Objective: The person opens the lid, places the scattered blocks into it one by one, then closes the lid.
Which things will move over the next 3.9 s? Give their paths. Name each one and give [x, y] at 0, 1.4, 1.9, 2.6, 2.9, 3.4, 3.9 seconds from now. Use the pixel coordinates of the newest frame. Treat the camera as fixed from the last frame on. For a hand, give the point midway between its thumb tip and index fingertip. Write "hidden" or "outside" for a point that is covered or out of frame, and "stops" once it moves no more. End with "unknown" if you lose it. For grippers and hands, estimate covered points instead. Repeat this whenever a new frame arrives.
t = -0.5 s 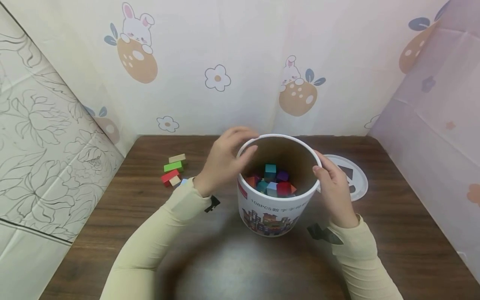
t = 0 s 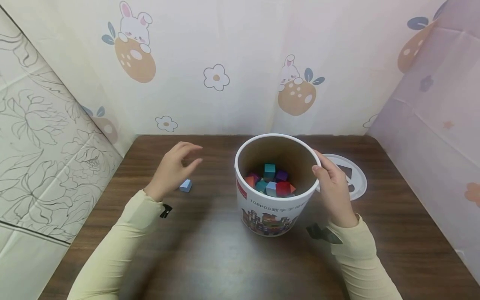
light blue cube: [186, 186] [187, 184] [186, 177] [197, 154] [210, 143] [255, 140] [282, 151]
left hand: [208, 155] [195, 184] [197, 177] [209, 151] [225, 141] [270, 142] [298, 155]

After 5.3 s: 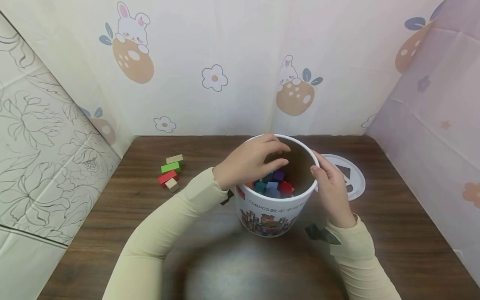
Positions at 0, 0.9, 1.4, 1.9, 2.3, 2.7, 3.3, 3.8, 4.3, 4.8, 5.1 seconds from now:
natural wood cube: [172, 185] [172, 185] [172, 185] [172, 185] [172, 185] [172, 186] [173, 186] [183, 173] [203, 158] [237, 144] [261, 145]
left hand: [295, 159] [211, 157] [177, 184] [179, 188] [177, 183] [179, 184] [182, 187] [192, 172] [212, 158] [247, 145] [271, 145]

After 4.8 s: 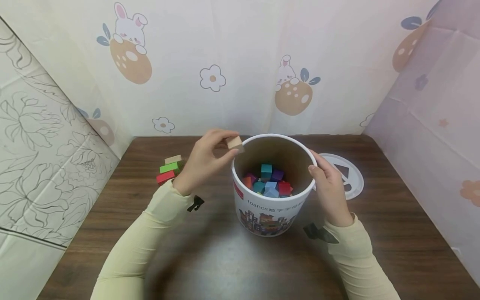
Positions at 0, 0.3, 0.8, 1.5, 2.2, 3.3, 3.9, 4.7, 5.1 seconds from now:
natural wood cube: [235, 144] [259, 145] [282, 140] [283, 149] [263, 181] stops
left hand: [245, 145] [269, 144] [294, 141] [295, 150] [293, 153] [191, 141] [169, 173] [169, 178] [169, 178]

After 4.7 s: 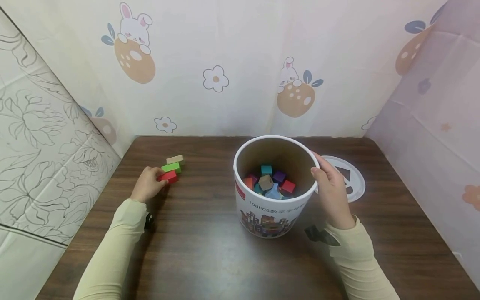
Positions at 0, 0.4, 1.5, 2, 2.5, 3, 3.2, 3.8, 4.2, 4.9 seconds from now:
red rectangular block: [168, 178] [169, 178] [208, 147] [259, 142] [288, 154] [289, 163] [276, 177] stops
left hand: [171, 178] [170, 178] [213, 148] [266, 144] [294, 154] [295, 159] [295, 158] [276, 144] [239, 137] [186, 146]

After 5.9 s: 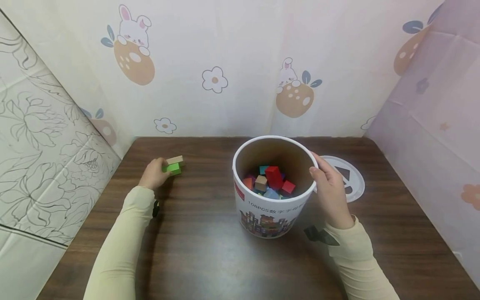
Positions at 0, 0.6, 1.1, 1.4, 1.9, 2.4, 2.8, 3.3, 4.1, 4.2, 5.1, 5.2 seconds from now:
green rectangular block: [173, 169] [172, 171] [183, 156] [199, 145] [243, 139] [284, 157] [287, 164] [276, 195] stops
left hand: [174, 169] [174, 169] [186, 156] [202, 145] [246, 139] [287, 157] [291, 163] [291, 163] [247, 142] [233, 140] [192, 163] [190, 164]

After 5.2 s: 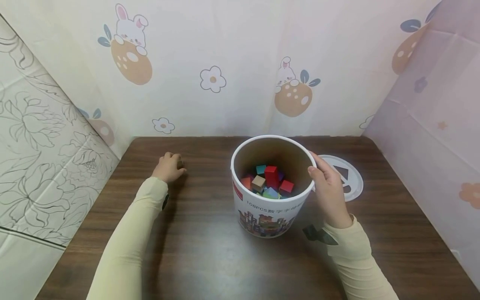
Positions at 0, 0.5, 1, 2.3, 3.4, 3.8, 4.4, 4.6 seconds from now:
natural wood rectangular block: [176, 161] [177, 161] [178, 162] [223, 134] [283, 169] [279, 189] stops
left hand: [189, 163] [183, 161] [184, 162] [234, 134] [297, 154] [283, 153] [247, 145] [247, 147]

